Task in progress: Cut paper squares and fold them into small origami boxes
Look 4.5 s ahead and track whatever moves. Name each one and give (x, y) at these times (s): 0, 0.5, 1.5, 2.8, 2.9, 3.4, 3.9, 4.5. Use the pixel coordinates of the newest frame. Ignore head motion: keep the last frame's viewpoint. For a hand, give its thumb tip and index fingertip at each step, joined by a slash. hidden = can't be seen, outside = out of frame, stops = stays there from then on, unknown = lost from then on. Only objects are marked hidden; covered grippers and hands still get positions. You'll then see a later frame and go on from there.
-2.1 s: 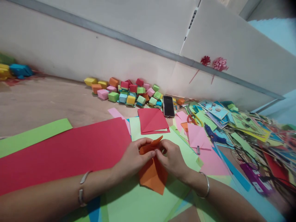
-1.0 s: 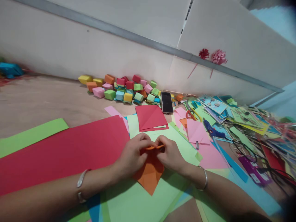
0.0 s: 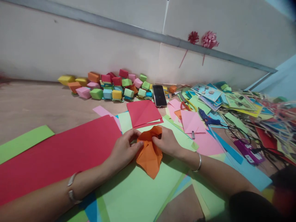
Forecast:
orange origami paper: (150, 152) (151, 154) (155, 165) (148, 177) (149, 177) (150, 181) (147, 180) (145, 178)
left hand: (145, 141)/(142, 138) (147, 145)/(150, 141) (148, 141)/(144, 142) (141, 151)/(144, 150) (143, 148)/(144, 149) (147, 151)/(148, 148) (143, 153)/(145, 154) (137, 151)/(139, 159)
right hand: (155, 137)/(152, 137) (154, 138)/(152, 138) (157, 140)/(147, 142) (156, 152)/(152, 150) (156, 152)/(152, 150) (153, 163)/(153, 157) (156, 156)/(157, 160) (157, 157)/(155, 163)

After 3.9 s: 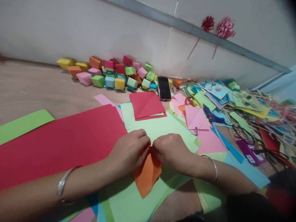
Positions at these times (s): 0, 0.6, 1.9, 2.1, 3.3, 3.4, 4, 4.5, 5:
orange origami paper: (148, 172) (147, 170) (151, 170) (148, 177) (152, 118) (153, 118) (144, 129) (147, 131) (146, 132)
left hand: (146, 145)/(147, 147) (140, 143)/(141, 151) (150, 131)/(162, 141) (154, 133)/(165, 143) (152, 134)/(150, 126) (154, 135)/(147, 122) (146, 130)/(147, 126) (147, 133)/(153, 128) (144, 130)/(152, 128)
right hand: (158, 149)/(159, 153) (159, 151)/(156, 156) (149, 141)/(154, 147) (152, 144)/(154, 151) (159, 128)/(157, 122) (157, 129)/(156, 124) (157, 134)/(154, 133) (155, 135)/(148, 133) (152, 135)/(150, 128)

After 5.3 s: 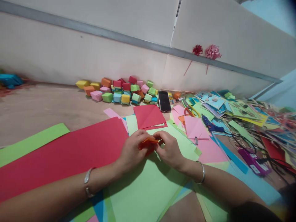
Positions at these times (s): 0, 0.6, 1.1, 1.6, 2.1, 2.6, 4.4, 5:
orange origami paper: (148, 144) (151, 148) (157, 138) (157, 143) (157, 149) (155, 153) (153, 158) (148, 152)
left hand: (149, 145)/(156, 142) (146, 145)/(152, 140) (153, 145)/(152, 139) (154, 141)/(150, 136) (153, 137)/(158, 141) (156, 151)/(152, 150) (152, 152)/(152, 146) (148, 132)/(153, 137)
right hand: (156, 143)/(152, 141) (155, 146)/(151, 144) (160, 138)/(155, 137) (156, 139)/(152, 140) (160, 142)/(148, 141) (154, 150)/(159, 149) unknown

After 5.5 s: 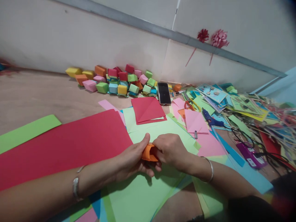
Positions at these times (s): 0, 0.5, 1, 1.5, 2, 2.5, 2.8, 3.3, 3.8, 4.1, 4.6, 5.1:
orange origami paper: (150, 153) (150, 157) (152, 155) (153, 155) (153, 153) (156, 153) (155, 147) (151, 145) (153, 132) (148, 112) (143, 114) (143, 113)
left hand: (149, 135)/(162, 158) (152, 136)/(162, 158) (154, 135)/(163, 156) (155, 137)/(161, 153) (156, 139)/(160, 155) (161, 142)/(162, 154) (158, 135)/(159, 144) (148, 131)/(158, 143) (143, 129)/(158, 141) (151, 136)/(160, 149) (158, 148)/(160, 153) (142, 125)/(143, 120)
right hand: (155, 148)/(158, 152) (151, 150)/(155, 152) (157, 148)/(159, 152) (155, 148)/(157, 150) (154, 147)/(155, 149) (155, 148)/(155, 150) (159, 142)/(147, 136) (158, 140)/(148, 123) (156, 132)/(158, 135) (150, 113)/(151, 112) (144, 116)/(146, 115) (152, 113)/(146, 113)

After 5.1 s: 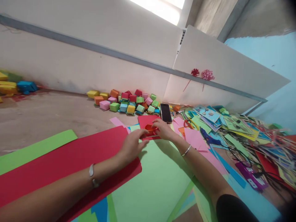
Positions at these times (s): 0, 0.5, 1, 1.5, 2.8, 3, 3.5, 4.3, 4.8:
orange origami paper: (149, 130) (147, 135) (148, 136) (154, 126) stops
pink paper square: (196, 139) (196, 139) (196, 139) (196, 139) (196, 139) (196, 139) (186, 124) (153, 138) (159, 151)
left hand: (149, 141)/(149, 136) (145, 139)/(146, 135) (147, 140)/(145, 139) (145, 137)/(146, 129) (145, 139)/(144, 135) (145, 139)/(144, 135) (147, 132)/(149, 132) (147, 146)/(151, 132) (153, 154)/(156, 141)
right hand: (156, 131)/(151, 130) (149, 138)/(148, 138) (146, 142)/(147, 139) (154, 129)/(154, 128) (199, 125)/(194, 121) (192, 132)/(187, 126) (189, 115)/(184, 116) (164, 145)/(160, 146) (163, 142)/(163, 137)

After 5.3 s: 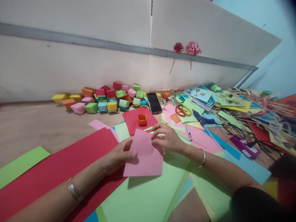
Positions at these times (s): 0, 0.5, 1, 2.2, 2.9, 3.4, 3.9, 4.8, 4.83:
left hand: (141, 153)/(149, 139) (150, 151)/(149, 149) (150, 150)/(149, 149) (145, 147)/(144, 144) (147, 149)/(146, 147) (149, 152)/(146, 150) (149, 150)/(148, 147) (149, 150)/(148, 145) (150, 150)/(149, 144)
right hand: (152, 141)/(152, 140) (152, 145)/(151, 148) (152, 146)/(153, 149) (184, 105)/(180, 102) (154, 140)/(155, 147) (153, 139)/(154, 146) (179, 111)/(175, 111) (161, 126)/(158, 130) (160, 127)/(158, 130)

